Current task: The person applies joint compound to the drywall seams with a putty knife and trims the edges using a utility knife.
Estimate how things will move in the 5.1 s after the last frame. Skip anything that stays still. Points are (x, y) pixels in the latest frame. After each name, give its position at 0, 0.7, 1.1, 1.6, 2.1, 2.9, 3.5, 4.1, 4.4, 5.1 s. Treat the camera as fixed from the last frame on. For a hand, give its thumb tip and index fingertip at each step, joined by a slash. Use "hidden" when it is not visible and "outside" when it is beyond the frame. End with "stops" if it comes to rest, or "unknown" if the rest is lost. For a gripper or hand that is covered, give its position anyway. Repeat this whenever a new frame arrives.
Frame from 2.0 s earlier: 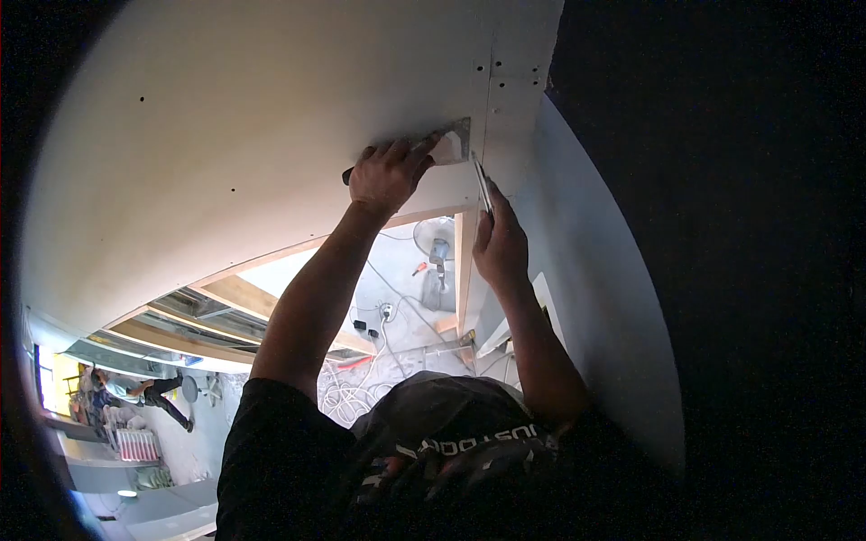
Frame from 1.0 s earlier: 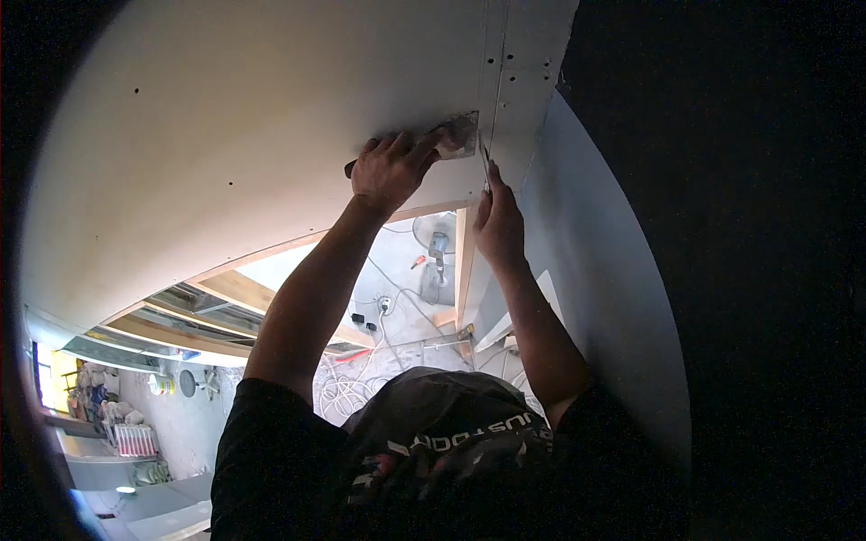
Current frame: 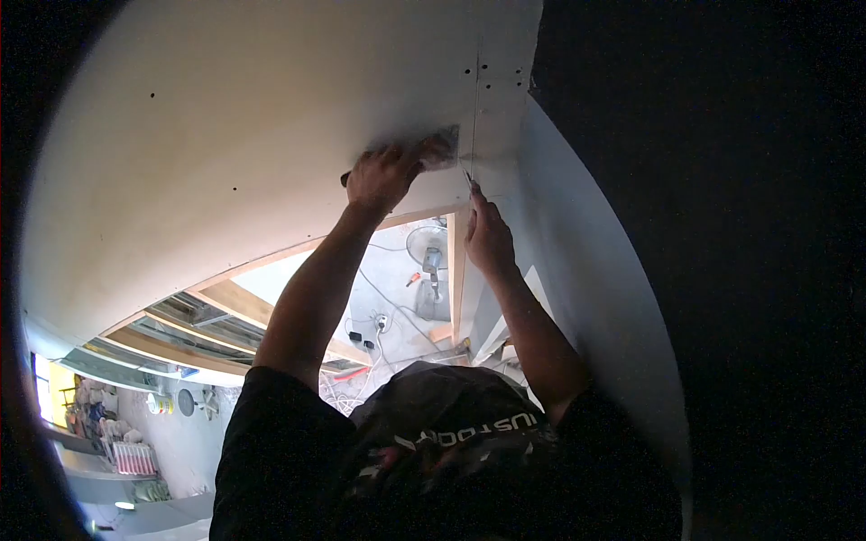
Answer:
wide putty knife with black handle: (428, 153) (431, 185) stops
slim silver utility knife: (474, 192) (473, 192) (472, 191) (471, 190) (469, 189) (469, 214) (472, 193) (470, 189) (467, 193) (473, 213)
left hand: (422, 169)/(421, 150) (425, 199)/(431, 176) stops
right hand: (472, 215)/(476, 183) (474, 216)/(479, 187) (472, 217)/(477, 189) (470, 218)/(477, 186) (468, 217)/(475, 185) (468, 239)/(473, 209) (471, 215)/(481, 187) (469, 214)/(476, 186) (467, 222)/(474, 196) (473, 235)/(481, 208)

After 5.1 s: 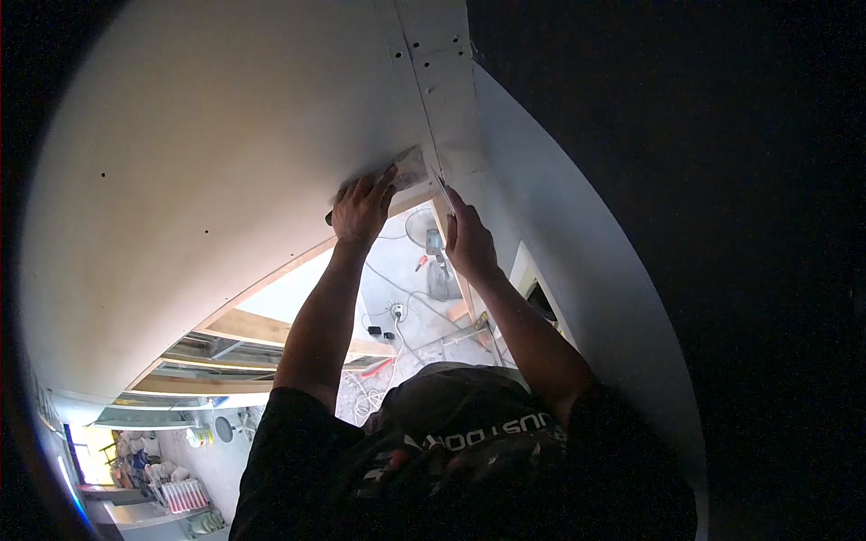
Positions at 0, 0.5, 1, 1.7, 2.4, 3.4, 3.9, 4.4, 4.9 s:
wide putty knife with black handle: (398, 176) (397, 176) (396, 175) (397, 175) (398, 190) (403, 345) (407, 204) (407, 194) (407, 192)
slim silver utility knife: (447, 197) (439, 179) (439, 179) (462, 230) (456, 213) (474, 290) (468, 239) (455, 224) (454, 221)
left hand: (393, 188)/(394, 168) (392, 189)/(393, 169) (393, 189)/(394, 168) (391, 189)/(392, 167) (392, 203)/(394, 183) (404, 352)/(402, 329) (401, 218)/(400, 198) (399, 208)/(399, 192) (399, 206)/(399, 189)
right hand: (451, 221)/(453, 191) (445, 203)/(446, 174) (445, 205)/(444, 176) (460, 242)/(468, 222) (455, 220)/(458, 223) (465, 290)/(480, 296) (468, 243)/(471, 257) (457, 238)/(456, 234) (454, 232)/(457, 236)

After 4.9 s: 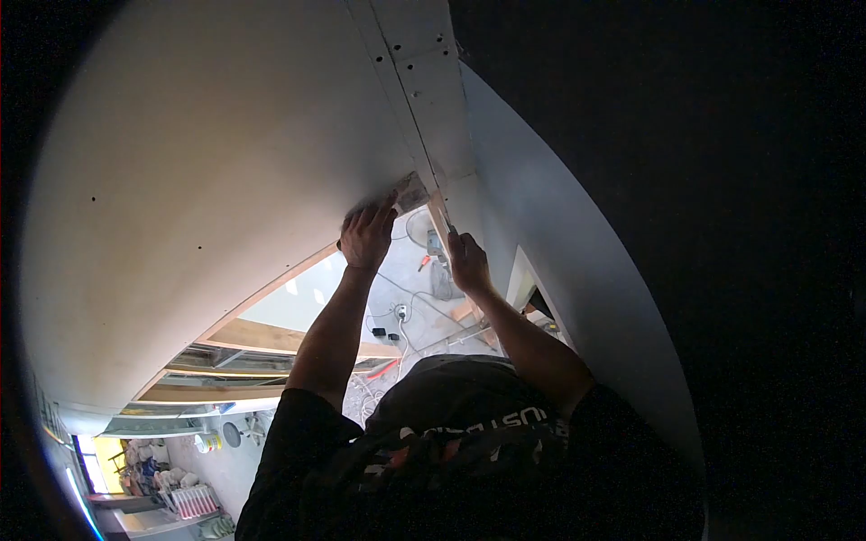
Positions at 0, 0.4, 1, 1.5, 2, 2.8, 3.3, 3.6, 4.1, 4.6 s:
slim silver utility knife: (449, 226) (444, 204) (438, 203) (438, 206) (451, 227) (443, 216) (451, 222) (446, 226) (482, 296) (456, 334)
left hand: (393, 213)/(392, 197) (392, 210)/(393, 192) (392, 210)/(394, 191) (392, 210)/(394, 191) (392, 209)/(391, 195) (391, 208)/(393, 189) (390, 207)/(392, 191) (389, 210)/(392, 191) (394, 381)/(381, 364) (399, 417)/(386, 402)
right hand: (450, 237)/(453, 241) (445, 209)/(447, 220) (439, 206)/(446, 217) (439, 209)/(444, 220) (448, 241)/(449, 231) (441, 223)/(447, 228) (451, 230)/(454, 233) (446, 245)/(444, 231) (478, 299)/(487, 301) (453, 341)/(458, 335)

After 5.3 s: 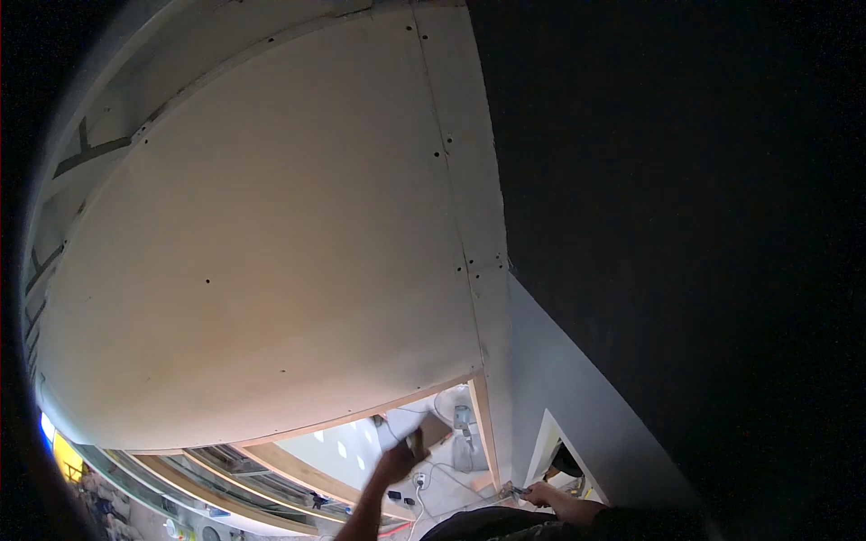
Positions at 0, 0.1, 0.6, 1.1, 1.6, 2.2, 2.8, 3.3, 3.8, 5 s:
wide putty knife with black handle: (421, 440) (399, 375) (339, 97) (327, 91) (325, 118) (326, 119) (327, 121) (325, 122) (322, 122) (283, 112)
slim silver utility knife: (520, 491) (517, 488) (505, 457) (472, 183) (431, 44) (419, 36) (424, 35) (427, 46) (429, 83) (392, 148)
left hand: (428, 459)/(413, 435) (407, 408)/(387, 366) (337, 104)/(338, 78) (318, 104)/(321, 76) (321, 135)/(325, 103) (318, 139)/(320, 105) (322, 141)/(322, 109) (317, 141)/(318, 110) (318, 136)/(318, 109) (279, 125)/(279, 99)
right hand: (514, 497)/(527, 501) (511, 495)/(524, 497) (500, 462)/(508, 461) (476, 218)/(481, 180) (431, 60)/(434, 30) (414, 60)/(419, 34) (429, 53)/(425, 25) (433, 63)/(428, 37) (434, 100)/(430, 75) (402, 173)/(400, 148)

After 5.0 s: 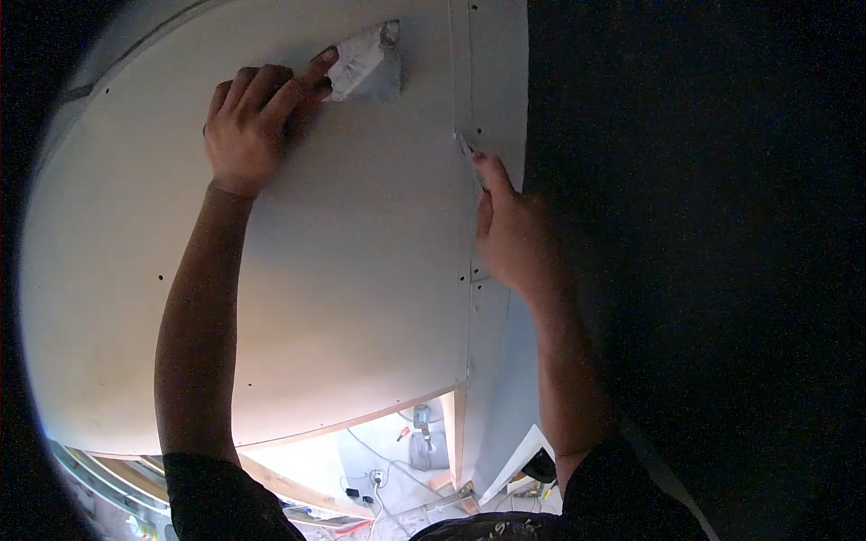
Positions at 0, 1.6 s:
slim silver utility knife: (474, 161) (470, 287)
left hand: (321, 92)/(339, 53) (301, 23)/outside
right hand: (483, 197)/(481, 163) (473, 325)/(474, 295)

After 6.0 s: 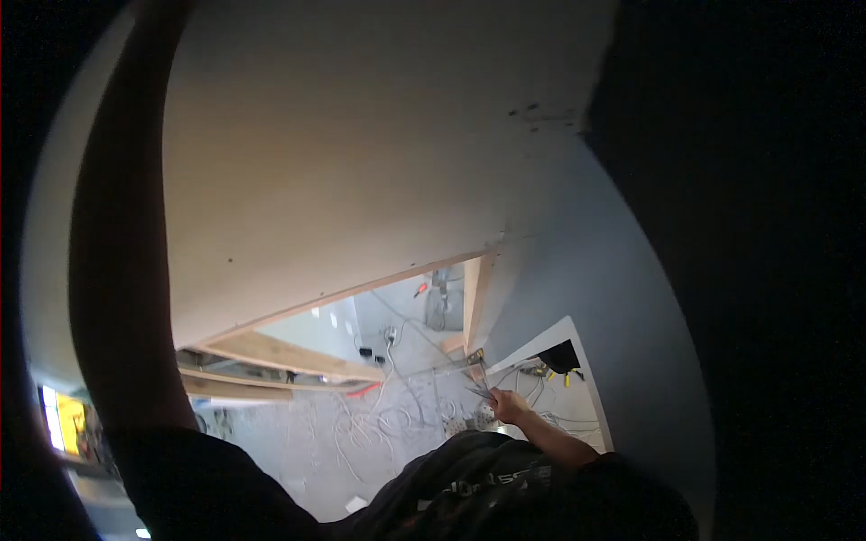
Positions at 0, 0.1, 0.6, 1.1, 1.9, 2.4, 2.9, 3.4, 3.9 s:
slim silver utility knife: (484, 395) (493, 396) (528, 409) (507, 394) (479, 373) (493, 348) hidden hidden hidden
right hand: (489, 397)/(492, 393) (498, 401)/(498, 395) (534, 418)/(536, 415) (511, 403)/(516, 396) (487, 385)/(492, 376) (498, 364)/(502, 356) unknown

